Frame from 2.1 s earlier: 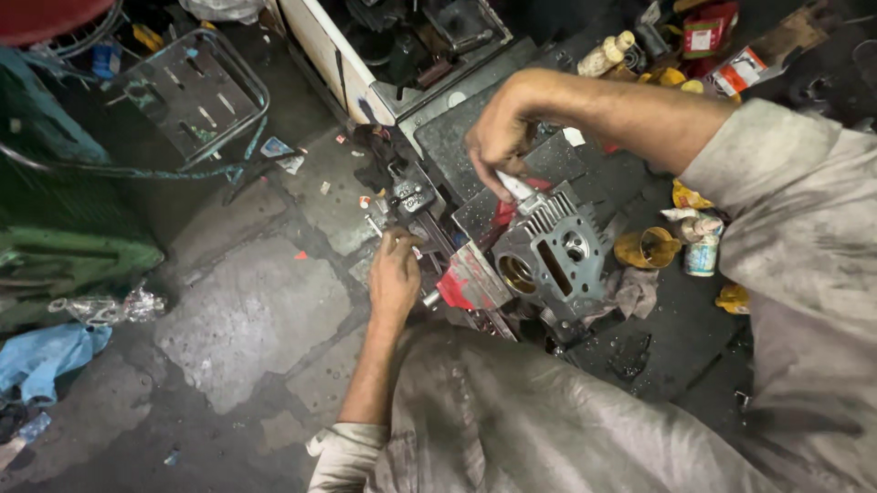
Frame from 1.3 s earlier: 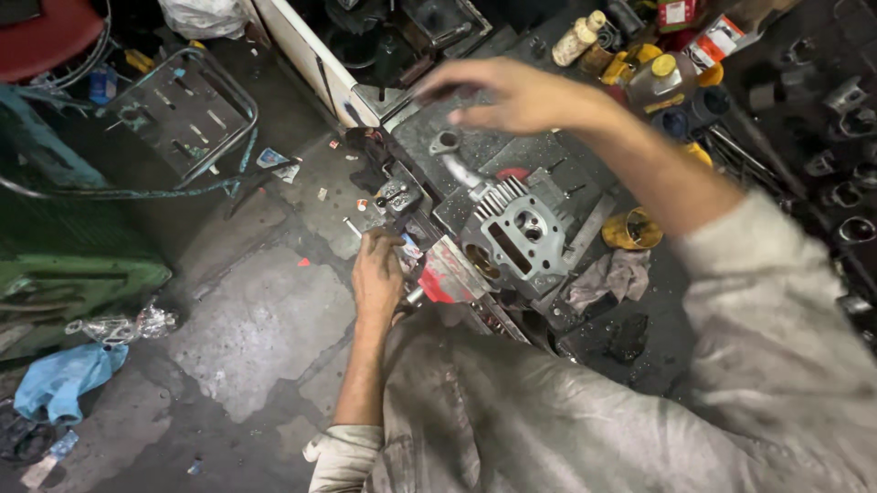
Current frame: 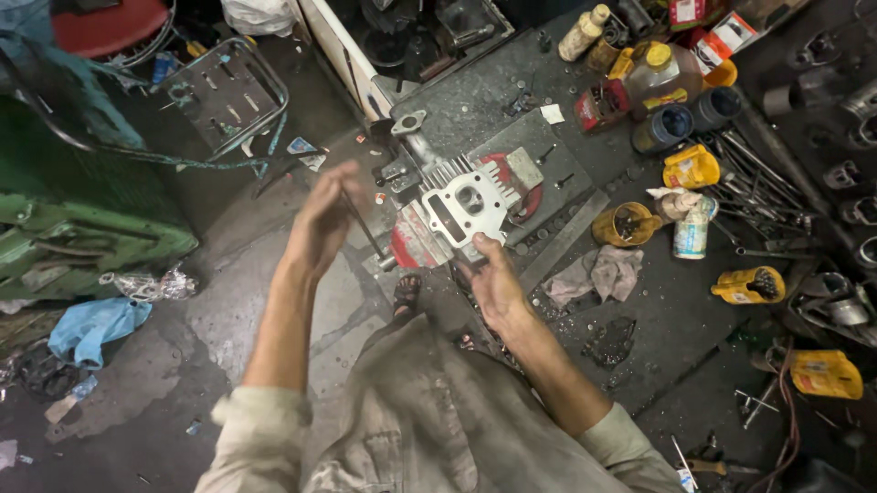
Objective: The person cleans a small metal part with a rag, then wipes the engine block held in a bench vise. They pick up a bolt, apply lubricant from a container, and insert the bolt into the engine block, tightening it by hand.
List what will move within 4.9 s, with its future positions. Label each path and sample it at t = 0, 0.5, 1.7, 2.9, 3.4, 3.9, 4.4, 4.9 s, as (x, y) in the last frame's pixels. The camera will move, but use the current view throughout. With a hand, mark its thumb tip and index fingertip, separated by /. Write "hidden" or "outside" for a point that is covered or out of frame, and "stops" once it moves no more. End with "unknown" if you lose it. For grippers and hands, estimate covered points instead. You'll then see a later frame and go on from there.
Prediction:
steel vise handle bar: (363, 226) (389, 280) (381, 312) (358, 262) (352, 259) (349, 275) (355, 255) hidden
grey cloth rag: (596, 275) (596, 275) (596, 275) (596, 275) (596, 275) (586, 276) (532, 310) (537, 331)
left hand: (342, 197)/(359, 190) (426, 303)/(427, 295) (416, 284)/(437, 289) (327, 228)/(347, 219) (308, 210)/(328, 204) (353, 231)/(377, 231) (480, 292)/(502, 291) (499, 337)/(510, 306)
right hand: (478, 239)/(469, 226) (479, 249)/(468, 232) (468, 272)/(460, 265) (457, 264)/(453, 241) (448, 276)/(445, 254) (584, 288)/(620, 272) (536, 331)/(540, 307) (528, 336)/(540, 313)

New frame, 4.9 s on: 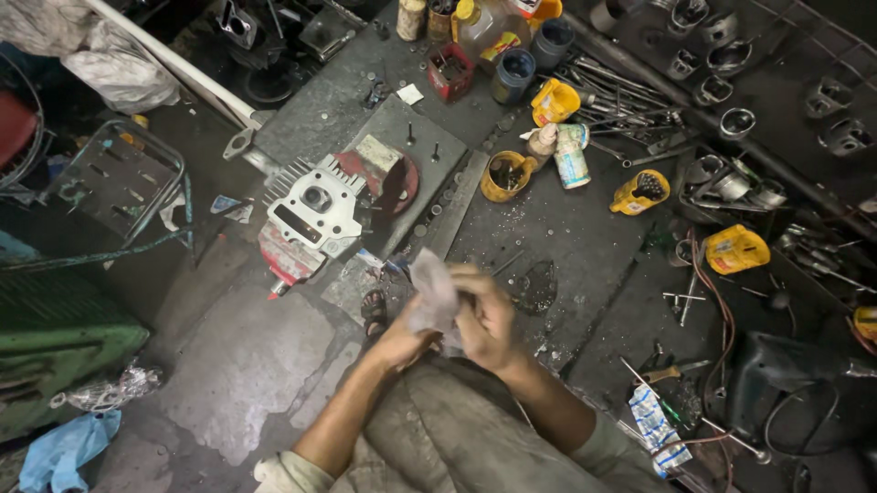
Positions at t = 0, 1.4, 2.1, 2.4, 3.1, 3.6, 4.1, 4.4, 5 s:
grey cloth rag: (433, 294) (408, 304) (417, 281) (417, 272) (355, 308) (402, 309) (366, 278) (440, 316) (523, 246)
left hand: (443, 318)/(447, 286) (421, 311)/(417, 288) (400, 295)/(398, 259) (436, 320)/(407, 270) (376, 318)/(381, 288) (420, 326)/(401, 291) (394, 303)/(396, 295) (438, 332)/(464, 332) (380, 319)/(406, 302)
right hand: (444, 305)/(446, 279) (480, 302)/(426, 300) (426, 329)/(408, 294) (469, 303)/(478, 227) (496, 321)/(402, 341) (446, 346)/(390, 313) (431, 317)/(427, 296) (429, 336)/(431, 297) (461, 198)/(465, 188)

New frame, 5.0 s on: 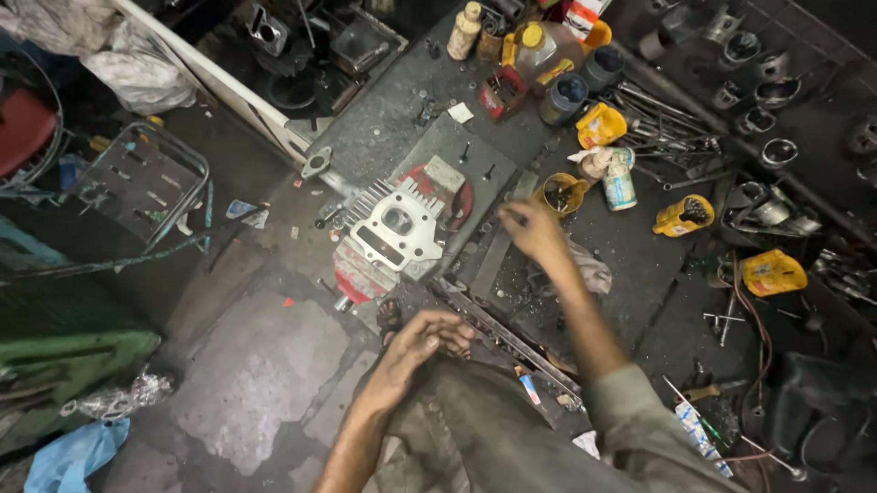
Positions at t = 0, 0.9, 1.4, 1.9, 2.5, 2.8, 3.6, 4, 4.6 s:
bolt-like metal engine valve: (489, 173) (556, 202) (488, 205) (433, 222) (443, 234) (441, 233) (421, 221) stops
left hand: (441, 338)/(463, 320) (431, 329)/(451, 321) (478, 345)/(496, 339) (467, 324)/(476, 314) (470, 316)/(493, 308) (435, 297)/(457, 276) (401, 258)/(425, 236) stops
right hand: (501, 214)/(503, 204) (537, 208)/(545, 207) (482, 217)/(489, 195) (445, 231)/(447, 211) (457, 253)/(446, 237) (460, 233)/(448, 212) (428, 231)/(421, 217) stops

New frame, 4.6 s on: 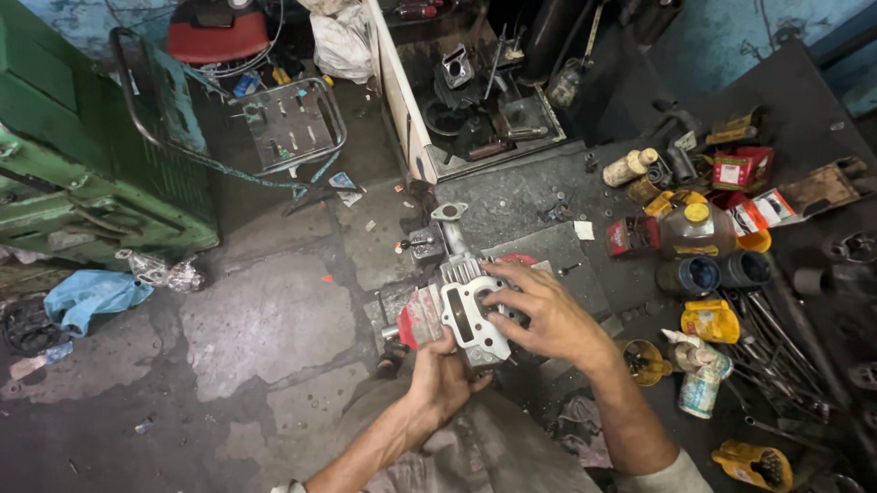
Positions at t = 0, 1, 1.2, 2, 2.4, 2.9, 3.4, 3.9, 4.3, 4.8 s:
grey cloth rag: (584, 430) (584, 430) (584, 430) (584, 430) (594, 441) (564, 455) (598, 426) (570, 355) (577, 383) (577, 383)
bolt-like metal engine valve: (488, 304) (494, 299) (542, 243) (634, 466) (567, 472) (566, 437) (541, 428) (546, 478) (533, 441) (507, 432)
left hand: (449, 322)/(478, 318) (457, 322)/(487, 317) (450, 326)/(484, 323) (453, 421)/(449, 409) (558, 413)/(582, 406) (537, 429)/(559, 420) (548, 418)/(561, 399) (527, 358)/(528, 345) (533, 426)/(533, 427) (513, 435)/(512, 436)
right hand: (492, 321)/(489, 304) (492, 312)/(497, 292) (551, 228)/(562, 222) (627, 465)/(642, 466) (553, 487)/(562, 478) (562, 473)/(560, 459) (553, 450)/(550, 434) (552, 492)/(549, 485) (536, 468)/(530, 466) (547, 391)/(569, 368)

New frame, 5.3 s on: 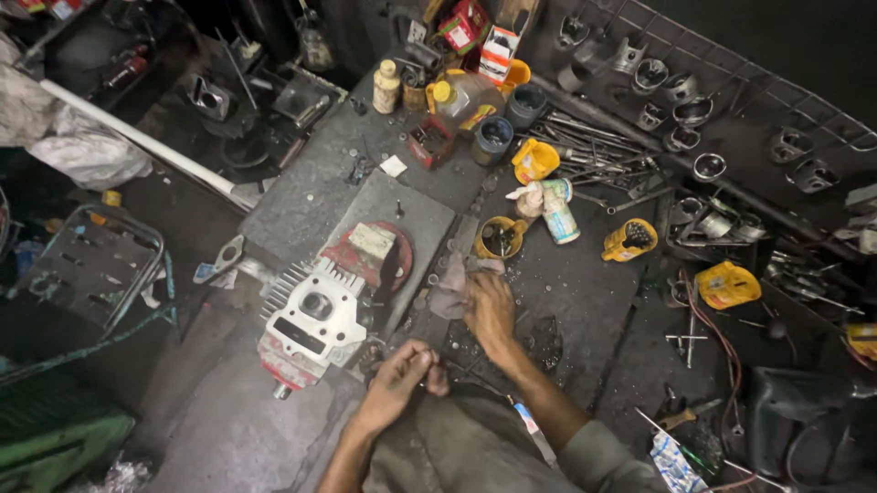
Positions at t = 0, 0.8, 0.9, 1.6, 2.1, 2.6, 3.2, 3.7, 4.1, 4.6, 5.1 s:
bolt-like metal engine valve: (433, 360) (434, 361) (432, 361) (425, 358) (418, 353) (417, 351) (421, 351) (421, 350) (425, 375) (423, 283) (405, 276)
left hand: (430, 359)/(438, 366) (425, 373)/(435, 364) (422, 373)/(432, 362) (413, 368)/(422, 356) (408, 364)/(415, 350) (406, 362)/(413, 348) (413, 362)/(419, 348) (412, 360)/(421, 347) (416, 393)/(429, 368) (398, 311)/(395, 313) (390, 307)/(405, 302)
right hand: (472, 308)/(465, 290) (500, 154)/(504, 139) (497, 154)/(502, 140) (502, 150)/(503, 131) (521, 127)/(524, 98) (533, 114)/(531, 104) (536, 118)/(536, 96) (533, 115)/(536, 102) (539, 97)/(534, 82) (508, 249)/(423, 224) (490, 308)/(432, 260)

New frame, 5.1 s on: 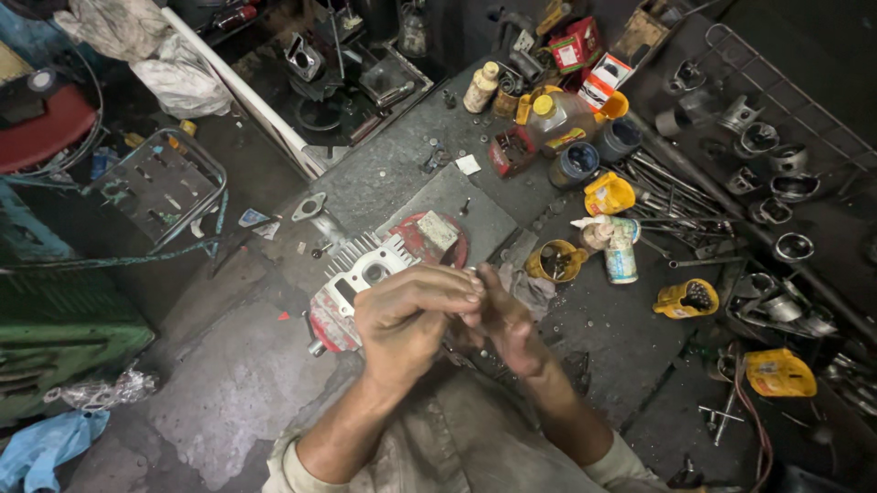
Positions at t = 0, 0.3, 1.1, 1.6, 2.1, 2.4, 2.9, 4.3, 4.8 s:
bolt-like metal engine valve: (470, 275) (466, 269) (483, 286) (467, 309) (425, 381) (413, 385) (393, 372) (451, 270) (452, 285)
left hand: (447, 300)/(465, 300) (449, 291)/(453, 293) (480, 301)/(452, 296) (442, 321)/(449, 328) (404, 382)/(401, 381) (395, 384)/(391, 379) (376, 374)/(369, 352) (442, 294)/(430, 290) (461, 300)/(435, 291)
right hand: (531, 328)/(484, 265) (497, 339)/(485, 257) (471, 350)/(479, 283) (568, 234)/(564, 213) (628, 159)/(634, 141) (621, 150)/(626, 138) (648, 135)/(636, 126) (502, 340)/(471, 263) (500, 325)/(486, 249)

